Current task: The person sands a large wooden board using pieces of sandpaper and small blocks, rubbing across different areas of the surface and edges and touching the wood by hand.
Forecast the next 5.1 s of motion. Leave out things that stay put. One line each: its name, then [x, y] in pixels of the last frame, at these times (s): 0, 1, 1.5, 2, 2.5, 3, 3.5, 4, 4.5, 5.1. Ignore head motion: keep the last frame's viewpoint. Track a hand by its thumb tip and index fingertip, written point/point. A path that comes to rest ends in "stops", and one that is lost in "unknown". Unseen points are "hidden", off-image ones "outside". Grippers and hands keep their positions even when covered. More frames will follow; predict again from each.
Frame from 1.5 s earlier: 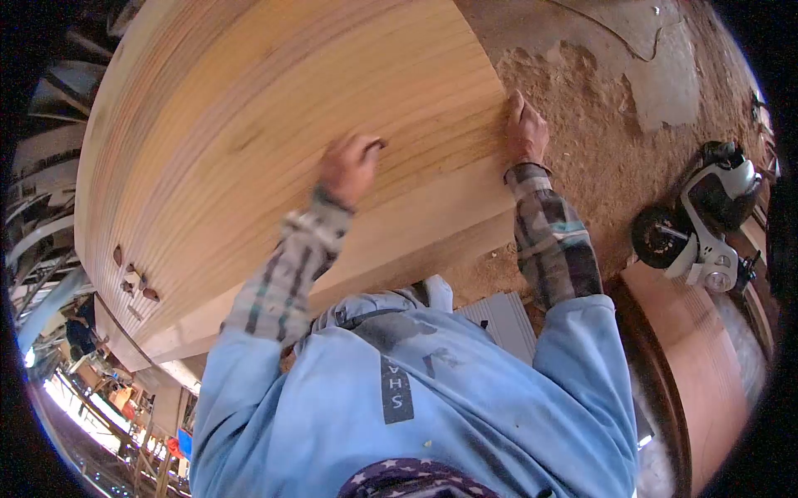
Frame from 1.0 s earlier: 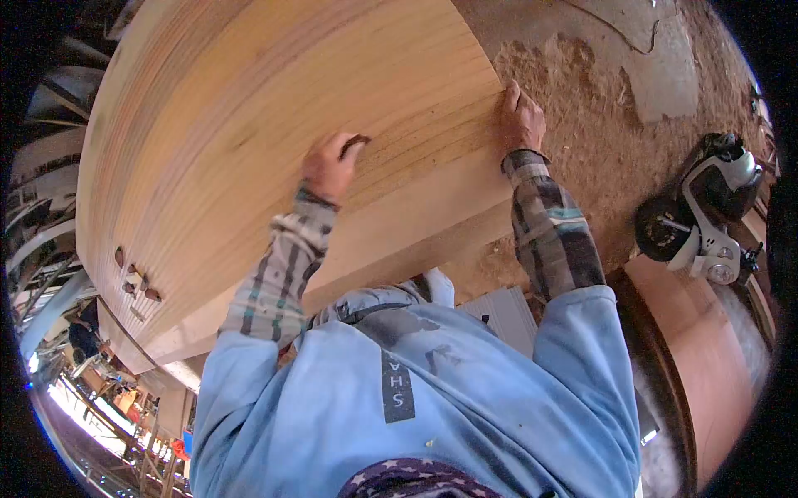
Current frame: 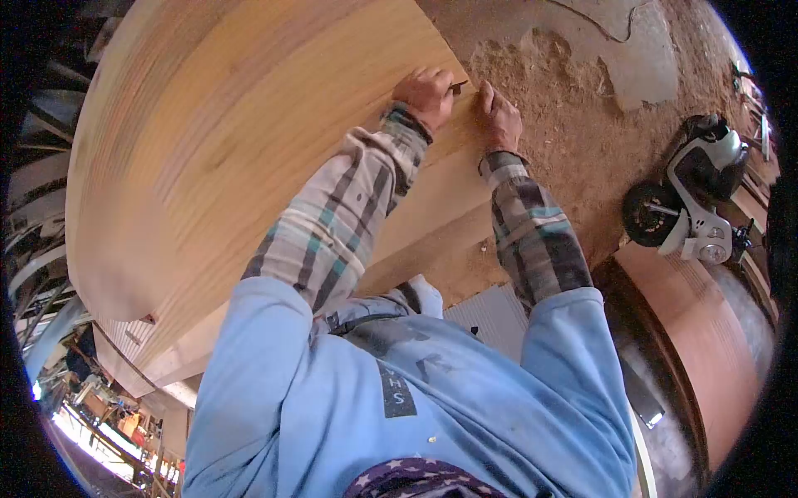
folded reddish-brown sandpaper: [456, 86] [227, 252] [236, 257] [247, 249] [249, 250] [296, 207] [291, 212] [250, 246] [294, 208] [462, 104]
left hand: [449, 89]/[442, 86] [231, 255]/[231, 247] [243, 260]/[242, 249] [253, 255]/[249, 246] [247, 256]/[251, 246] [290, 223]/[295, 207] [287, 224]/[290, 211] [256, 255]/[254, 241] [295, 213]/[302, 202] [441, 115]/[454, 104]
right hand: [486, 85]/[484, 96] [483, 87]/[494, 83] [494, 85]/[497, 93] [487, 84]/[498, 83] [491, 90]/[498, 81] [475, 92]/[492, 90] stops

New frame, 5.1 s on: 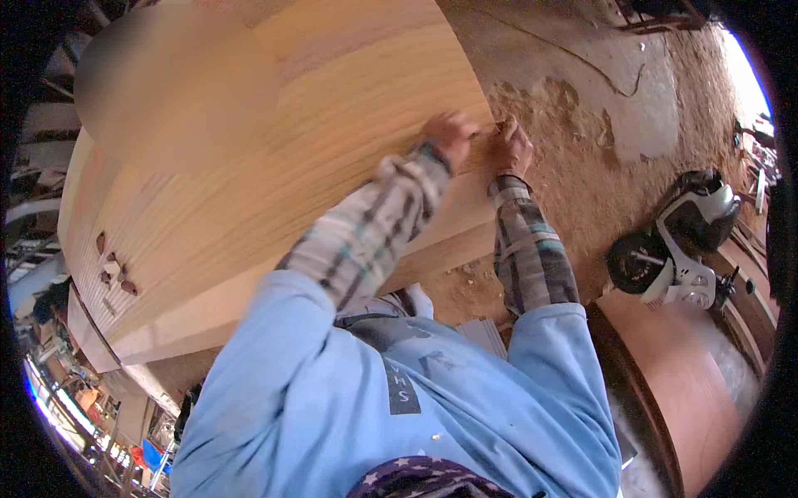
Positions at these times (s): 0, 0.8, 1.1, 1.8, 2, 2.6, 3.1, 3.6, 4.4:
folded reddish-brown sandpaper: [480, 129] [274, 263] [295, 257] [291, 218] [406, 172] [282, 225] [219, 256] [201, 274] [175, 289]
left hand: [461, 137]/[473, 128] [260, 269]/[265, 257] [285, 265]/[297, 256] [257, 291]/[255, 281] [251, 318]/[250, 311] [227, 313]/[225, 307] [191, 344]/[187, 341] [161, 334]/[155, 340] [160, 336]/[157, 341]
right hand: [504, 122]/[505, 121] [280, 259]/[271, 244] [295, 255]/[287, 238] [304, 226]/[292, 219] [400, 181]/[395, 173] [287, 228]/[282, 223] [224, 263]/[219, 260] [203, 278]/[201, 273] [180, 293]/[175, 291]

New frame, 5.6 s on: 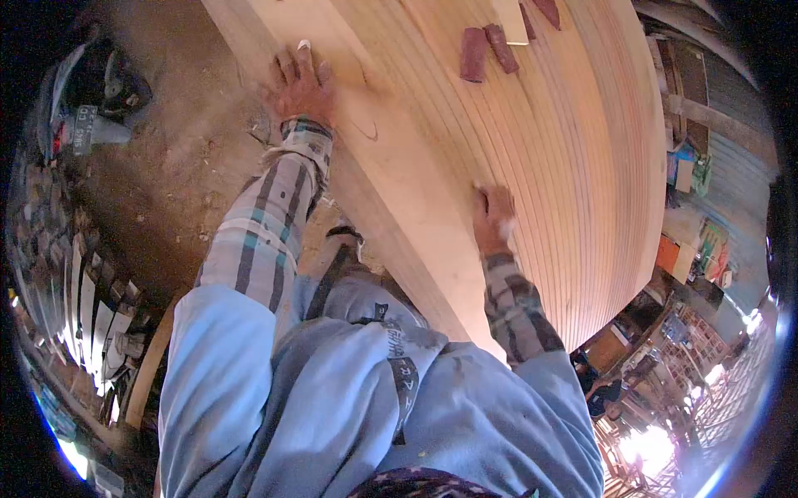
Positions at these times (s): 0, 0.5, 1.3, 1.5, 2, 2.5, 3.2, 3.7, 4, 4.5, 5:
folded reddish-brown sandpaper: [483, 194] [449, 125] [480, 210] [457, 184] [439, 149] [395, 73] [396, 67] [507, 299] [484, 240] [508, 311] [498, 293]
left hand: [325, 67]/[304, 45] [328, 65]/[305, 44] [311, 60]/[287, 42] [314, 57]/[288, 40] [320, 60]/[296, 41] [322, 58]/[298, 39] [332, 61]/[309, 39] [327, 59]/[303, 35] [322, 65]/[306, 37] [318, 58]/[297, 33] [308, 62]/[296, 31]
right hand: [475, 185]/[478, 181] [441, 124]/[445, 121] [472, 202]/[472, 194] [458, 186]/[458, 178] [429, 143]/[433, 140] [391, 75]/[398, 69] [390, 67]/[398, 65] [503, 296]/[506, 295] [481, 240]/[485, 239] [502, 308]/[502, 300] [497, 300]/[498, 291]

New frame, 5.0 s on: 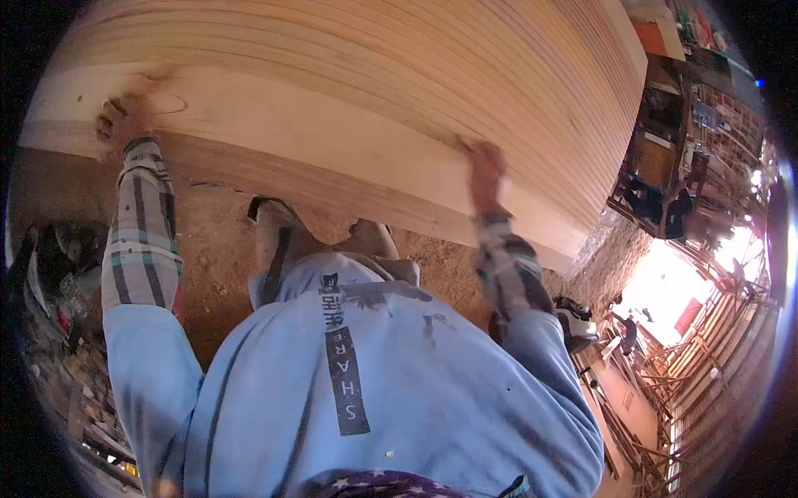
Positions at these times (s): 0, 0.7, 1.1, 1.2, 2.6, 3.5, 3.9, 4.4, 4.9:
folded reddish-brown sandpaper: [465, 144] [494, 160] [341, 90] [406, 115] [395, 88] [409, 95] [202, 38] [368, 61] [291, 36]
right hand: [470, 153]/[464, 143] [482, 161]/[481, 152] [371, 109]/[357, 93] [422, 132]/[409, 114] [396, 93]/[388, 81] [408, 98]/[404, 89] [226, 45]/[216, 31] [372, 68]/[373, 59] [293, 39]/[279, 31]

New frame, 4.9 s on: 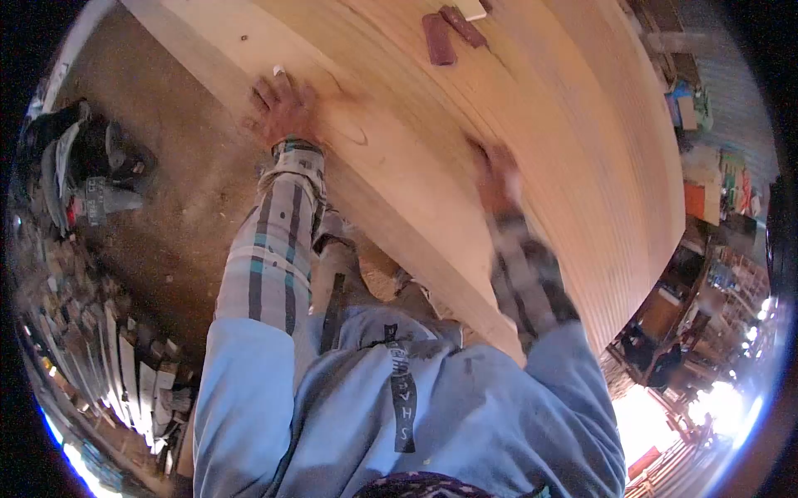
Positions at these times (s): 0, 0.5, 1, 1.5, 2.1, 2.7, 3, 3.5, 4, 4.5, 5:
folded reddish-brown sandpaper: [476, 146] [454, 21] [430, 65] [368, 14] outside outside [425, 68] outside outside [449, 92] outside
small pale wooden block: [470, 6] outside outside stops
wide curled maroon sandpaper piece: [438, 40] [476, 20] [533, 14] stops
narrow rolled maroon sandpaper piece: [463, 26] [468, 10] outside stops
left hand: [305, 85]/[276, 70] [306, 89]/[280, 72] [309, 98]/[288, 75] [237, 33]/[216, 27] unknown
right hand: [477, 150]/[469, 135] [450, 31]/[451, 29] [433, 70]/[441, 65] [380, 26]/[379, 18] outside outside [424, 66]/[425, 58] [346, 4]/[358, 4] outside [443, 86]/[445, 84] outside

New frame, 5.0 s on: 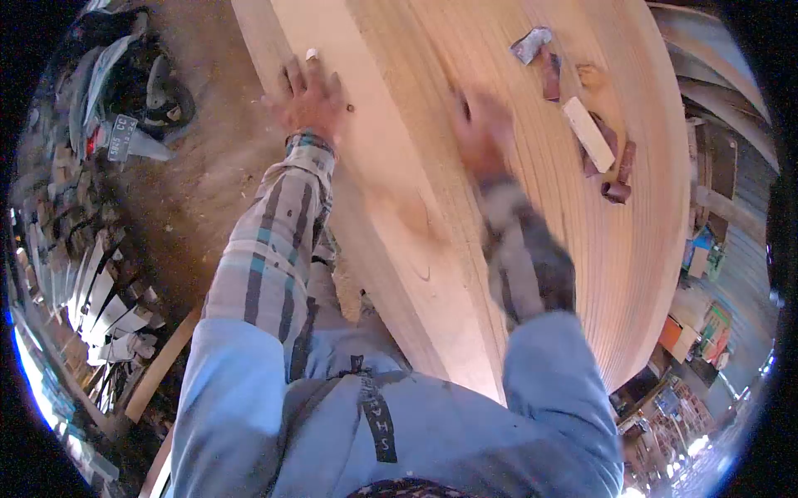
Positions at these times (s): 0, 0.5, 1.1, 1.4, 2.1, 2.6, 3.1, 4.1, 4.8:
folded reddish-brown sandpaper: [461, 102] [416, 11] [525, 281] [464, 69] [460, 59] [523, 252] [500, 171] [530, 346] [533, 362]
left hand: [335, 78]/[311, 56] [336, 79]/[312, 56] [330, 81]/[311, 56] [332, 81]/[310, 55] [336, 78]/[311, 54] [335, 77]/[312, 53] [334, 94]/[321, 65] [318, 79]/[304, 55] [312, 73]/[299, 47]
right hand: [454, 96]/[464, 101] [418, 23]/[429, 21] [523, 277]/[525, 274] [462, 79]/[471, 78] [460, 70]/[465, 64] [519, 246]/[522, 237] [494, 172]/[501, 166] [524, 336]/[527, 332] [531, 357]/[534, 354]

